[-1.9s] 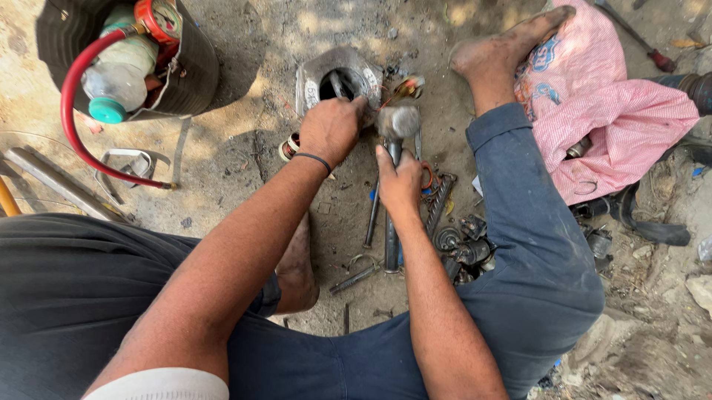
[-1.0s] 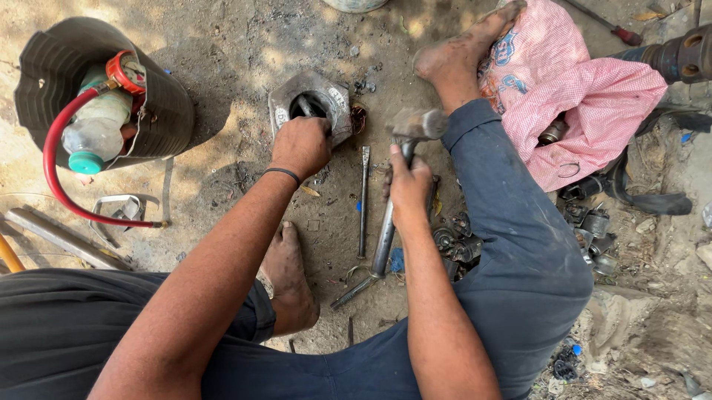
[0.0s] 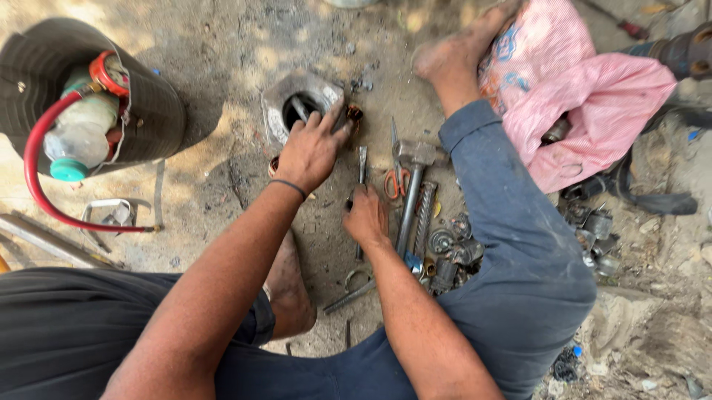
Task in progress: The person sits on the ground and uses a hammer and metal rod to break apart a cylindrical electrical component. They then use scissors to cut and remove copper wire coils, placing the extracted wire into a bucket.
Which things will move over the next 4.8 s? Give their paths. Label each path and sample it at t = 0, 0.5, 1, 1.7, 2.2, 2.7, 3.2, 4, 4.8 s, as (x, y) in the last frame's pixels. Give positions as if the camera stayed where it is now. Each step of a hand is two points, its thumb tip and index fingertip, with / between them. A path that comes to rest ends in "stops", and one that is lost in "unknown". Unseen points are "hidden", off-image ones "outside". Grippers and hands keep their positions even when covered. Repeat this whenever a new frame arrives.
motor core with copper coil: (354, 114) (354, 114) (357, 107) (359, 99) (403, 112) (458, 129) (373, 148) (383, 144) (367, 148)
round metal end cap: hidden hidden hidden hidden (402, 104) (455, 110) (376, 127) (378, 128) (366, 137)
left hand: (332, 142)/(349, 124) (332, 147)/(334, 140) (330, 145)/(335, 136) (337, 192)/(342, 192) (332, 191)/(340, 195) (333, 176)/(342, 178) (352, 141)/(367, 116) (379, 154)/(380, 127) (360, 156)/(363, 141)
right hand: (346, 207)/(356, 192) outside (363, 138)/(363, 105) (350, 101)/(361, 114) (395, 114)/(382, 129) (454, 127)/(440, 127) (373, 148)/(365, 145) (368, 156)/(378, 144) (384, 148)/(388, 135)

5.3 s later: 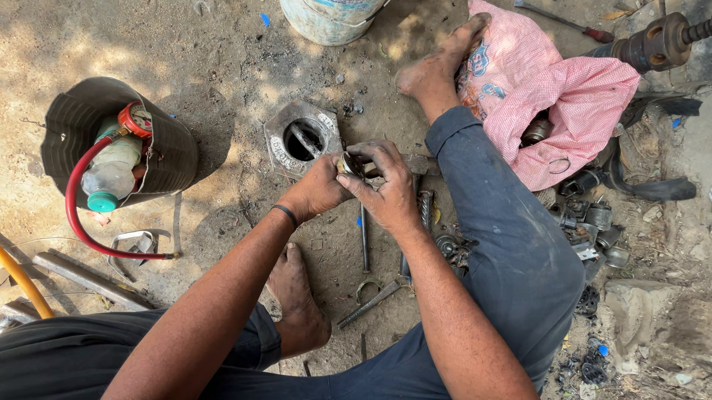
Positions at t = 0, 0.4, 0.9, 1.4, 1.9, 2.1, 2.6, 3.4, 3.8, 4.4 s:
motor core with copper coil: (347, 167) (343, 177) (344, 175) (346, 179) (348, 180) (349, 182) (347, 185) (352, 184) (348, 189) (347, 180)
round metal end cap: (353, 164) (348, 173) (349, 174) (351, 178) (354, 179) (355, 181) (353, 184) hidden hidden hidden
left hand: (364, 188)/(365, 171) (360, 210)/(349, 207) (347, 191)/(340, 177) (343, 193)/(343, 182) (341, 192)/(345, 182) (340, 191)/(348, 181) (344, 192)/(351, 177) (354, 209)/(340, 209) (352, 213)/(349, 213) (358, 200)/(350, 207)
right hand: (341, 179)/(353, 153) (342, 184)/(348, 167) (344, 193)/(352, 162) (346, 195)/(351, 168) (346, 194)/(355, 169) (348, 196)/(353, 169) (348, 195)/(356, 172) (340, 188)/(356, 175) (334, 181)/(351, 178) (337, 163)/(353, 173)

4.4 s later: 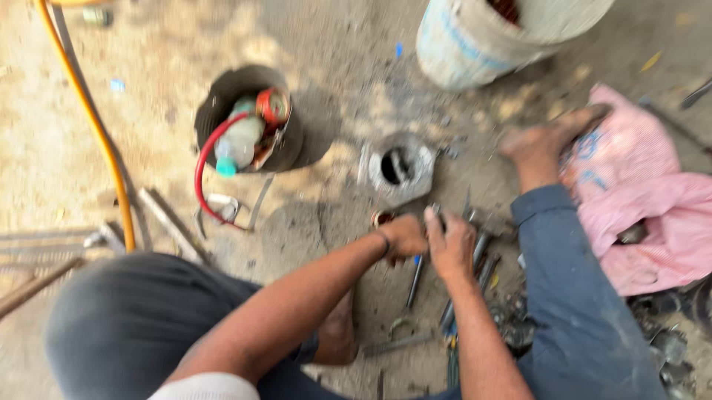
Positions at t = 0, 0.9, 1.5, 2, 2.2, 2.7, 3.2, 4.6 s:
hammer with steel handle: (479, 256) (479, 256) (470, 270) (471, 268) (452, 258) (438, 245) (630, 311) (468, 240)
motor core with copper coil: (428, 230) (428, 217) (413, 200) (418, 200) (417, 197) (414, 192) stops
round metal end cap: hidden (436, 218) (425, 201) (429, 202) (429, 199) (428, 198) (427, 196) (422, 189)
left hand: (430, 252)/(418, 255) (423, 227)/(425, 213) (409, 208)/(400, 198) (409, 202)/(396, 199) (409, 202)/(397, 198) (396, 203)/(390, 195) (395, 199)/(391, 193) (400, 197)/(394, 182)
right hand: (426, 214)/(436, 227) (458, 229)/(461, 232) (455, 278)/(485, 278) (461, 255)/(467, 267) (443, 249)/(441, 260) (427, 241)/(429, 253) (552, 305)/(538, 281) (452, 235)/(451, 246)

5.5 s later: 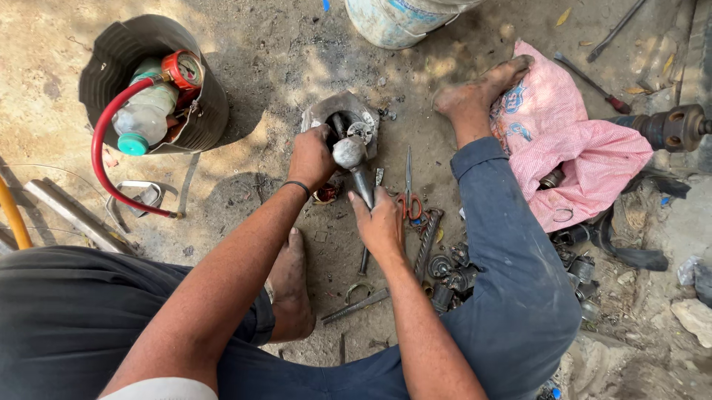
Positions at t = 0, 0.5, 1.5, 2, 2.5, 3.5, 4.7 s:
hammer with steel handle: (360, 180) (401, 170) (360, 211) stops
round metal end cap: (359, 132) (357, 138) hidden hidden hidden (535, 153) hidden
left hand: (338, 156)/(331, 143) (337, 157)/(332, 137) (319, 123)/(308, 114) outside outside (532, 173)/(534, 157) (344, 161)/(338, 158)
right hand: (353, 197)/(364, 206) (383, 175)/(387, 180) (409, 201)/(419, 197) (434, 205)/(438, 197) (440, 234)/(440, 215) (423, 200)/(431, 194) (409, 196)/(413, 192)

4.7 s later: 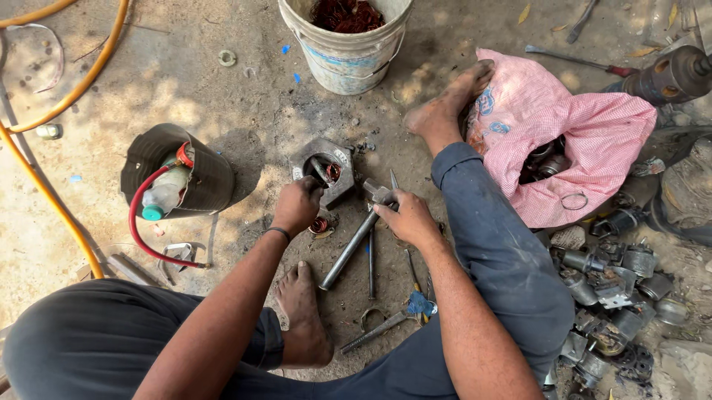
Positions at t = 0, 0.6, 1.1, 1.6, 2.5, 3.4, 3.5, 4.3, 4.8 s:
flat pale metal ring: (227, 58) (227, 58) (227, 58) (227, 58) (227, 58) hidden hidden (434, 171) hidden
left hand: (320, 191)/(317, 190) (294, 158)/(297, 167) (321, 221)/(314, 224) (315, 167)/(315, 168) (324, 62)/(319, 48) (246, 74)/(238, 50) (246, 69)/(250, 58) (400, 173)/(398, 143) (326, 216)/(305, 198)
right hand: (376, 207)/(386, 203) (375, 207)/(385, 204) (367, 214)/(378, 208) (367, 206)/(377, 202) (374, 209)/(381, 207) (410, 130)/(420, 117) (409, 134)/(420, 121) (445, 175)/(462, 162) (515, 153)/(516, 151)

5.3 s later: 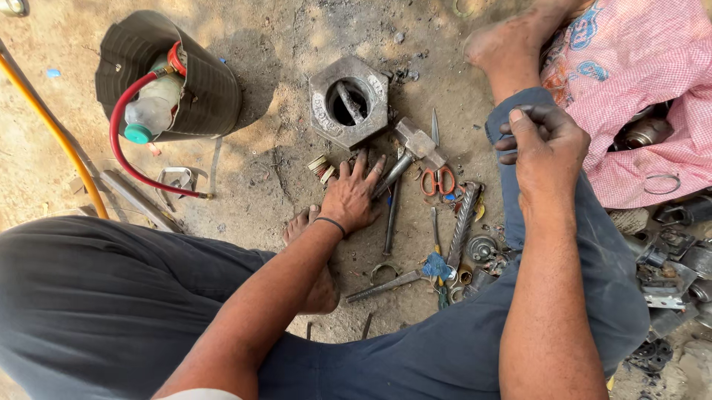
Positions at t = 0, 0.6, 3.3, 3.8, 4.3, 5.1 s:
copper coil on pale spool: (322, 169) (322, 169) hidden hidden (280, 62) (377, 150)
left hand: (381, 209)/(379, 159) (344, 150)/(341, 150) unknown
right hand: (516, 113)/(514, 114) (412, 178)/(418, 142) (345, 192)/(340, 182) (345, 196)/(355, 189) (674, 98)/(704, 88) (352, 161)/(398, 101)

